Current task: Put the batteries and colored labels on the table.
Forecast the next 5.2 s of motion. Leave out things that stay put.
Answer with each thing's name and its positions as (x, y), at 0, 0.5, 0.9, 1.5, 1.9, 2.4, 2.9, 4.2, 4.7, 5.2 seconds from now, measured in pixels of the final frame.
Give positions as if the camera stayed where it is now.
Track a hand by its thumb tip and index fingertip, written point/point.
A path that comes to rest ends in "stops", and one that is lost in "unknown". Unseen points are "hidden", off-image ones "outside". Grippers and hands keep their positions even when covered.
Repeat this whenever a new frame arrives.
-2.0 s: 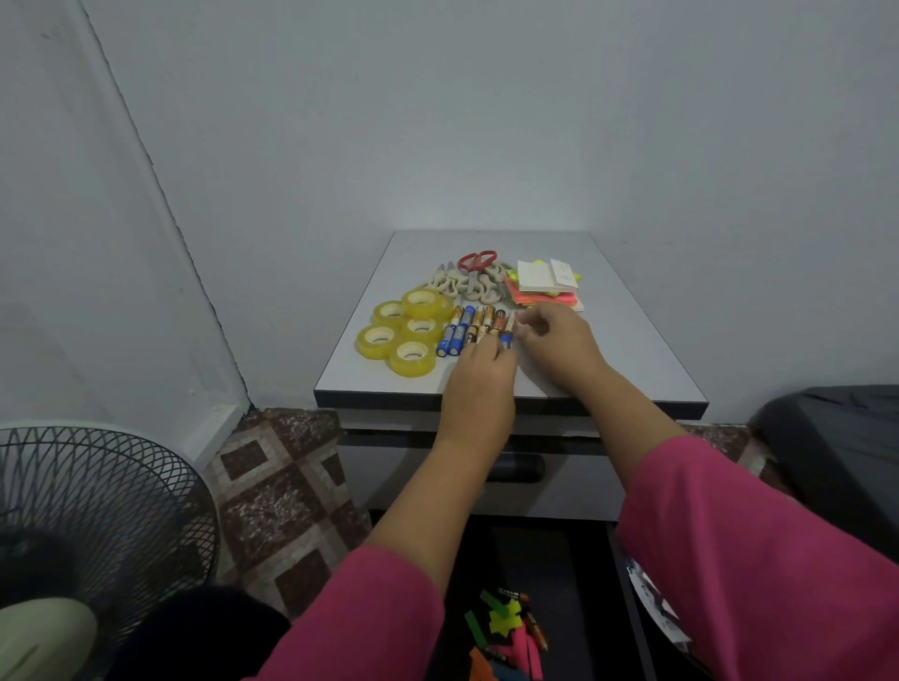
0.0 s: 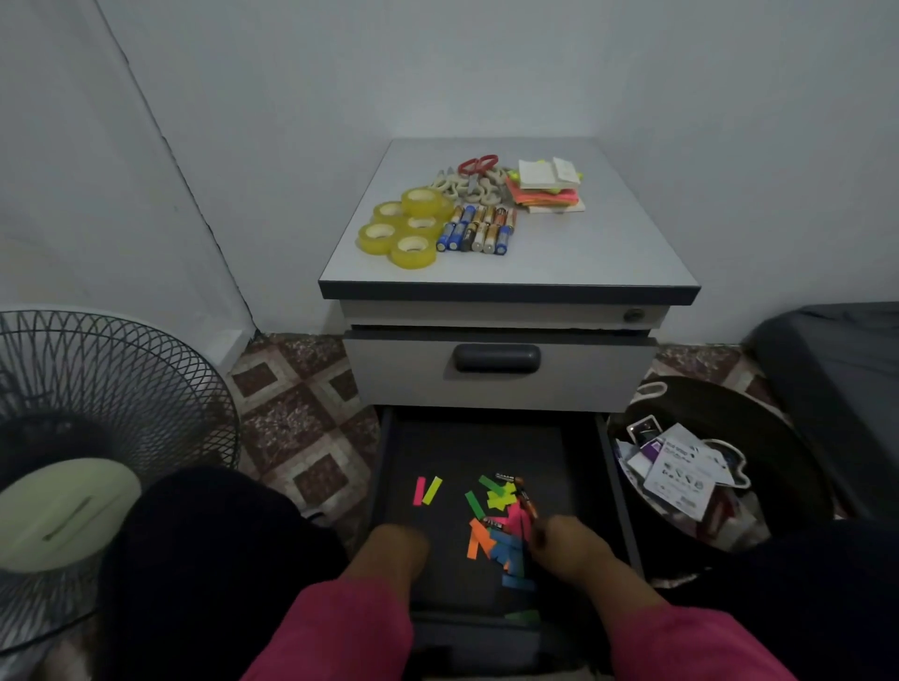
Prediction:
black and orange batteries: hidden (452, 588) hidden hidden hidden (465, 412) (444, 264) stops
orange batteries: (527, 504) (528, 504) (525, 498) (508, 472) (511, 479) (507, 425) (471, 269) (460, 259) stops
right hand: (533, 538)/(535, 548) (545, 514)/(543, 527) (539, 505)/(535, 510) (520, 473)/(518, 463) (525, 484)/(524, 473) (514, 436)/(513, 421) (487, 281)/(488, 258) (483, 286)/(475, 279) (522, 516)/(525, 521) (507, 514)/(492, 483)

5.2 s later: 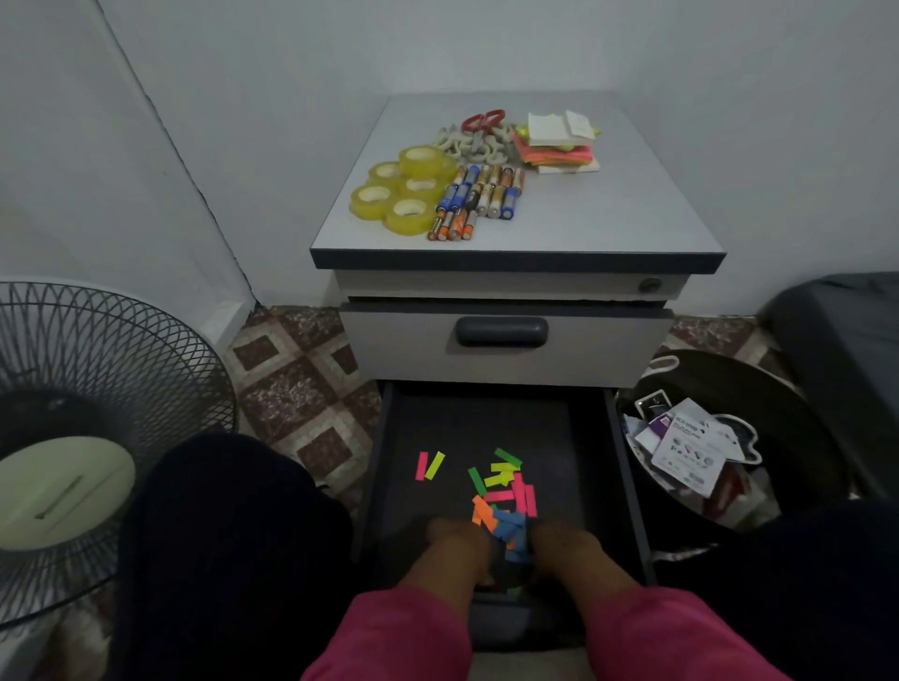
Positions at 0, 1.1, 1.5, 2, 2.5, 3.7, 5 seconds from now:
bunch of orange, blue and yellow labels: (497, 520) (506, 512) (517, 513) (505, 520) (499, 513) (508, 514) (512, 495)
left hand: (489, 571)/(476, 540) (480, 476)/(498, 426) (504, 494)/(522, 475) (490, 546)/(471, 477) (479, 498)/(493, 487) (505, 554)/(477, 484) (488, 499)/(509, 495)
right hand: (510, 499)/(495, 464) (526, 519)/(529, 488) (521, 516)/(529, 490) (514, 536)/(536, 469) (518, 514)/(503, 484) (510, 532)/(526, 479) (536, 495)/(531, 489)

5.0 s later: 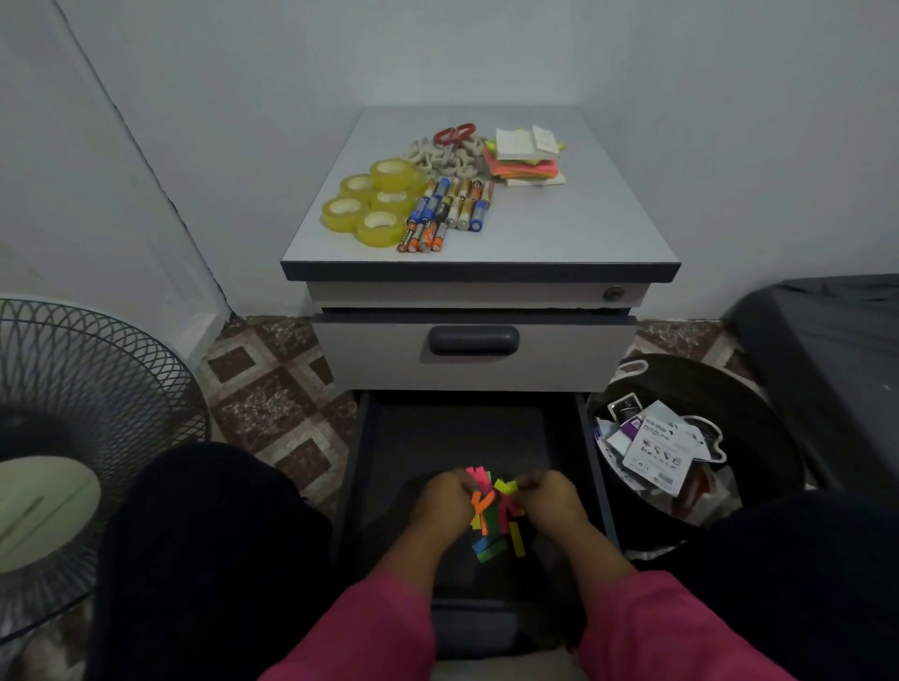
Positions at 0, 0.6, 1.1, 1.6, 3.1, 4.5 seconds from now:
bunch of orange, blue and yellow labels: (489, 501) (512, 342) (552, 211) stops
left hand: (465, 506)/(485, 501) (505, 343)/(507, 315) (542, 213)/(552, 187) (532, 200)/(535, 173) (476, 533)/(484, 467) (470, 509)/(457, 486)
right hand: (512, 500)/(506, 494) (528, 334)/(533, 311) (574, 201)/(568, 188) (580, 191)/(574, 181) (496, 537)/(501, 479) (507, 505)/(505, 506)

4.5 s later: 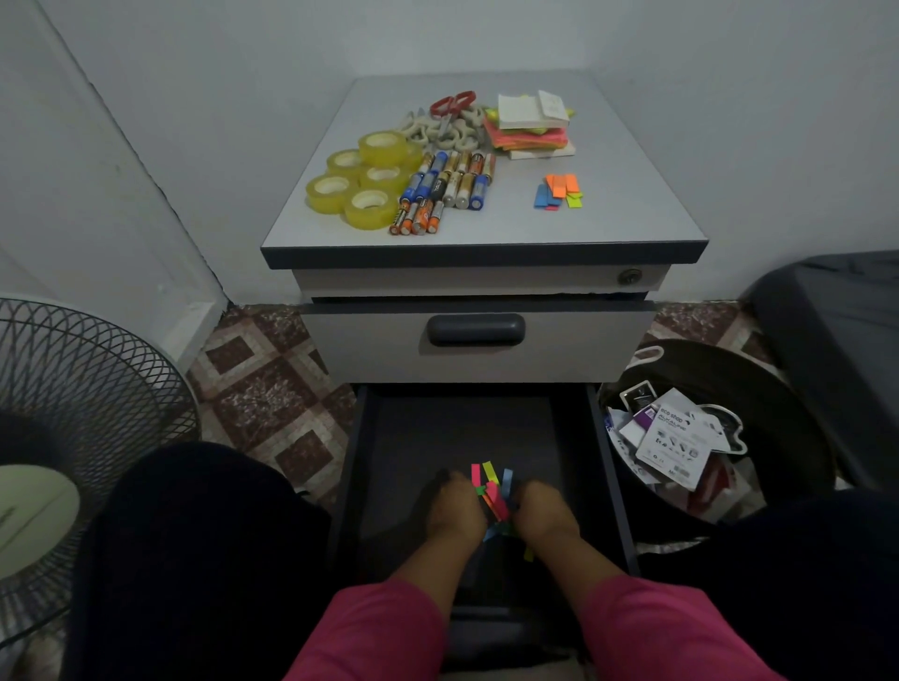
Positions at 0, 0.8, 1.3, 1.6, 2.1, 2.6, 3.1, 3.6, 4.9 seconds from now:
yellow and pink labels: hidden hidden hidden hidden hidden (472, 478) (503, 315) (546, 176) (533, 203)
bunch of pink, blue and yellow labels: hidden hidden hidden hidden hidden (510, 492) (548, 308) (579, 162) (583, 201)
left hand: (475, 506)/(461, 482) (472, 513)/(460, 501) (469, 504)/(466, 495) (470, 508)/(460, 502) (466, 517)/(461, 511) (459, 487)/(458, 489) (495, 316)/(507, 320) (531, 163)/(538, 174) (531, 171)/(542, 150)
right hand: (513, 502)/(511, 502) (501, 499)/(503, 494) (494, 495)/(510, 505) (530, 506)/(542, 523) (536, 515)/(533, 516) (524, 502)/(519, 502) (545, 319)/(545, 304) (577, 171)/(575, 152) (618, 177)/(597, 158)

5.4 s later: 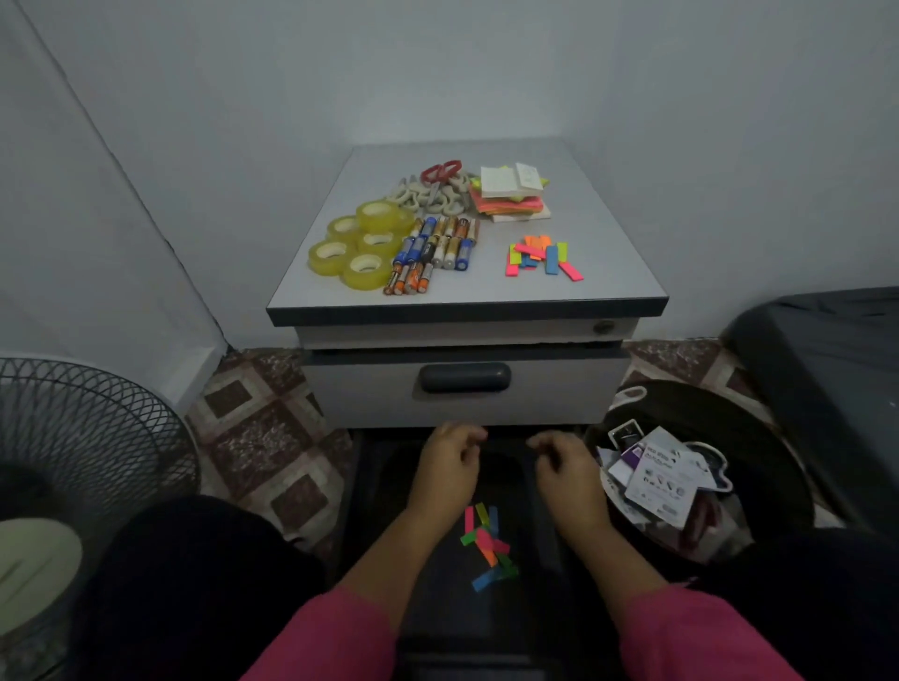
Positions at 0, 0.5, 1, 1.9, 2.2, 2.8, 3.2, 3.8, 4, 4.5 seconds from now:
orange and green labels: (478, 545) (481, 548) (483, 550) (481, 518) (480, 456) (522, 244) (516, 238) (509, 242) (508, 249) (506, 252)
bunch of pink, orange, blue and green labels: (493, 542) (493, 542) (494, 546) (505, 512) (516, 461) (579, 224) (556, 220) (553, 254) stops
left hand: (471, 448)/(484, 434) (488, 579)/(468, 498) (487, 556)/(474, 525) (477, 525)/(482, 522) (483, 468)/(489, 467) (528, 239)/(531, 247) (513, 231)/(513, 218) (514, 239)/(518, 214) (534, 254)/(528, 231) (526, 262)/(533, 254)
right hand: (546, 459)/(532, 444) (486, 579)/(493, 502) (493, 553)/(494, 528) (509, 517)/(506, 523) (515, 461)/(514, 473) (570, 232)/(561, 249) (545, 226)/(542, 241) (569, 216)/(556, 221) (571, 220)/(558, 224) (578, 229)/(565, 230)

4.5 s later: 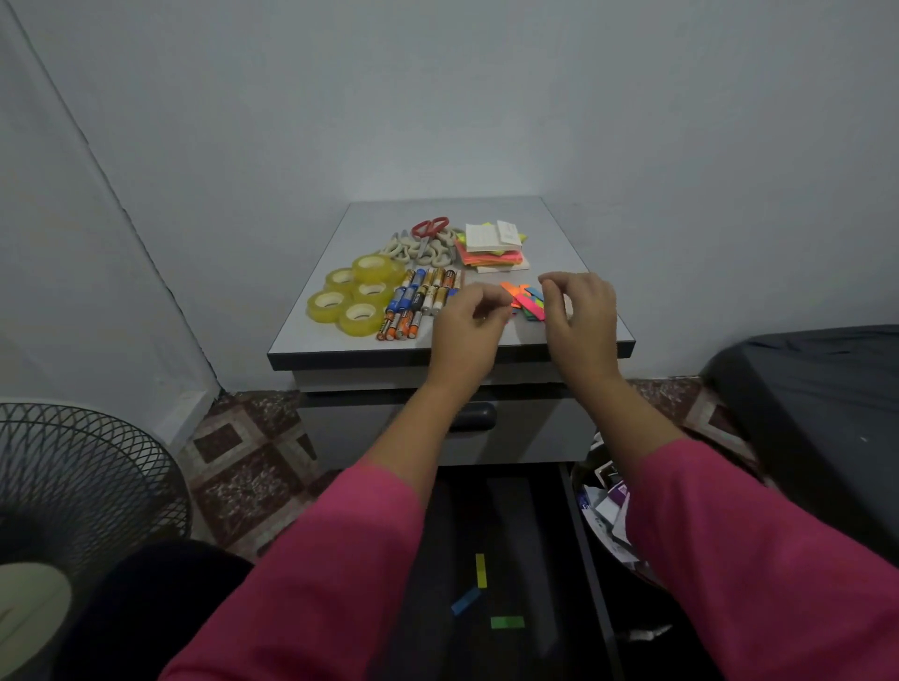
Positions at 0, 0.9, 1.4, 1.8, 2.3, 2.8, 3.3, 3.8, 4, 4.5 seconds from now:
blue label: (465, 601) hidden hidden hidden (472, 502) (495, 307) (491, 306) stops
yellow and green labels: (494, 597) (483, 570) (500, 630) (499, 575) (498, 508) (531, 314) (513, 303) stops
gray drawer with dark interior: (478, 576) (478, 576) (478, 576) (478, 576) (478, 576) (478, 576) (478, 576) (478, 576) (478, 576) (459, 611)
left hand: (505, 311)/(511, 305) (455, 603)/(458, 589) (441, 605)/(443, 598) (454, 606)/(445, 602) (460, 511)/(472, 506) (482, 317)/(489, 305) (482, 290)/(493, 282) (485, 453)/(495, 454) (473, 544)/(476, 550) outside
right hand: (550, 282)/(540, 283) (506, 602)/(484, 570) (506, 612)/(503, 598) (506, 604)/(508, 600) (499, 507)/(497, 497) (540, 307)/(538, 296) (534, 270)/(524, 274) (504, 445)/(494, 437) (493, 545)/(475, 537) outside

